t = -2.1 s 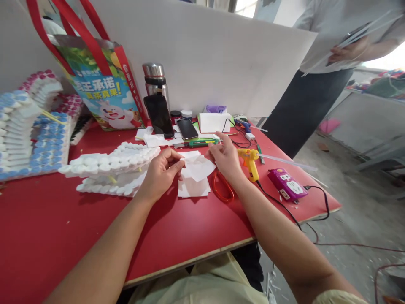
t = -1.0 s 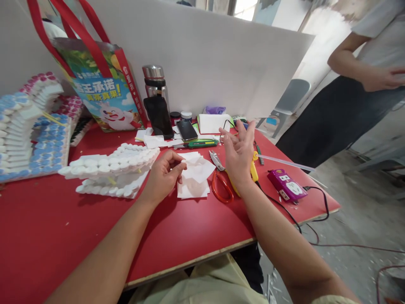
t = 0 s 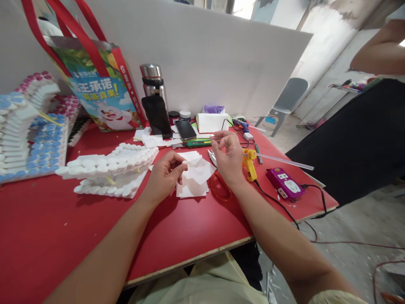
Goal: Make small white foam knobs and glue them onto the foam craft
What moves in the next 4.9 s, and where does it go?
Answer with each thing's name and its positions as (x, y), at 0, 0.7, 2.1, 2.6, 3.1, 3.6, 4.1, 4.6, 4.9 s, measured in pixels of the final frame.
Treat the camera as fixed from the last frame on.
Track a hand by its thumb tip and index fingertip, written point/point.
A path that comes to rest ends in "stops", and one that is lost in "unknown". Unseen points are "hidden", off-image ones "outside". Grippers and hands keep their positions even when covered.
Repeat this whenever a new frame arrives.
small white foam piece: (199, 171) (200, 172) (198, 170) (189, 165) (188, 165) (194, 163) (203, 175) (188, 163) (191, 164)
left hand: (188, 165)/(183, 165) (188, 166)/(184, 166) (190, 166)/(186, 167) (190, 165)/(186, 165) (188, 164)/(184, 164) (181, 158)/(176, 158) (189, 166)/(187, 164) (187, 162)/(183, 164) (187, 162)/(183, 164)
right hand: (215, 141)/(222, 150) (215, 140)/(220, 151) (203, 150)/(201, 156) (190, 166)/(183, 161) (190, 168)/(185, 167) (207, 141)/(196, 146) (193, 161)/(189, 167) (187, 164)/(191, 167) (188, 164)/(192, 168)

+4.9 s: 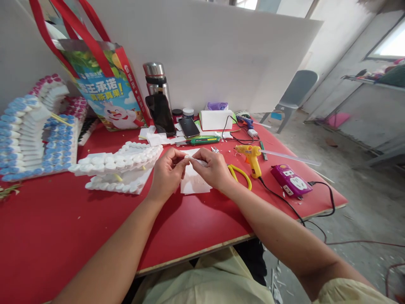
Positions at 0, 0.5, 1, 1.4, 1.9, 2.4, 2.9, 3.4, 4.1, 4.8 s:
left hand: (190, 159)/(187, 160) (192, 159)/(189, 160) (192, 161)/(190, 161) (191, 161)/(192, 162) (194, 161)/(196, 160) (197, 160)/(196, 164) (199, 164)/(199, 164) (198, 165)/(197, 166) (192, 160)/(192, 160) (194, 164)/(193, 162)
right hand: (192, 160)/(196, 165) (192, 160)/(196, 163) (192, 162)/(194, 165) (194, 163)/(196, 167) (193, 162)/(196, 164) (195, 165)/(196, 167) (197, 166)/(197, 167) (193, 167)/(196, 167) (204, 141)/(195, 159) (193, 164)/(192, 164)

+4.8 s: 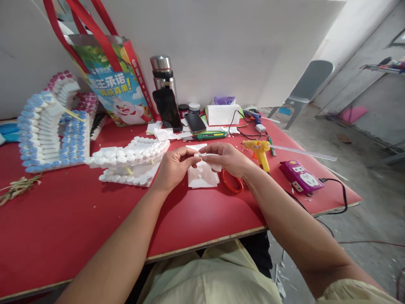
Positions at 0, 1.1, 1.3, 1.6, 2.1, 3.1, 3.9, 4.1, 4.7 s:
right hand: (201, 157)/(199, 157) (202, 157)/(203, 160) (203, 157)/(205, 160) (202, 156)/(205, 159) (201, 158)/(205, 162) (201, 158)/(205, 161) (208, 144)/(199, 151) (205, 149)/(202, 155) (202, 155)/(205, 160)

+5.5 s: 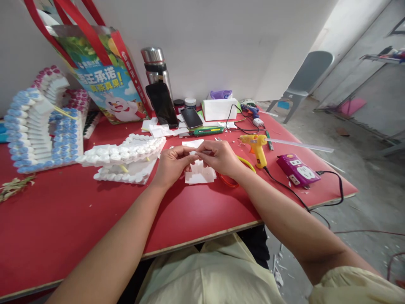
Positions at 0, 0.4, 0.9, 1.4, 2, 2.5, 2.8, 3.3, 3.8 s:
right hand: (197, 155)/(198, 158) (199, 154)/(200, 158) (197, 154)/(199, 159) (194, 152)/(201, 155) (197, 154)/(200, 158) (198, 154)/(198, 156) (197, 152)/(201, 155) (193, 157)/(203, 159) (200, 146)/(200, 150)

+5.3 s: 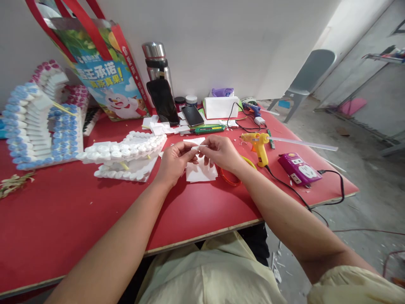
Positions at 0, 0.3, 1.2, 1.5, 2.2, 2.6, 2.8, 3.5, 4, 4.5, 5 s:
right hand: (197, 147)/(204, 151) (201, 141)/(202, 148) (203, 149)/(205, 153) (201, 151)/(202, 154) (201, 150)/(203, 154) (202, 153)/(201, 156) (203, 154)/(201, 158) (195, 151)/(202, 152) (193, 152)/(199, 153) (196, 151)/(203, 151) (197, 149)/(203, 150)

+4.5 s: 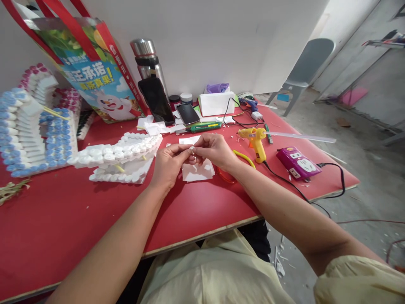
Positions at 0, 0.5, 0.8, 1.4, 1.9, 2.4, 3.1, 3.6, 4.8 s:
small white foam piece: (192, 149) (192, 147) (191, 146) (192, 147) (191, 147) (184, 145) (185, 145) (187, 147) (190, 150)
yellow hot glue gun: (256, 138) (256, 138) (256, 138) (256, 138) (256, 138) (256, 138) (253, 137) (236, 145) (220, 152)
left hand: (196, 149)/(194, 147) (197, 152)/(198, 146) (195, 148)/(195, 146) (195, 147)/(193, 152) (195, 147)/(196, 148) (187, 144)/(187, 145) (188, 144)/(188, 147) (189, 145)/(190, 152) (193, 147)/(196, 150)
right hand: (190, 151)/(197, 150) (192, 148)/(198, 149) (191, 145)/(197, 149) (195, 148)/(196, 148) (194, 146)/(196, 148) (214, 155)/(224, 162) (242, 143)/(251, 151) (228, 153)/(225, 160) (214, 164)/(228, 174)

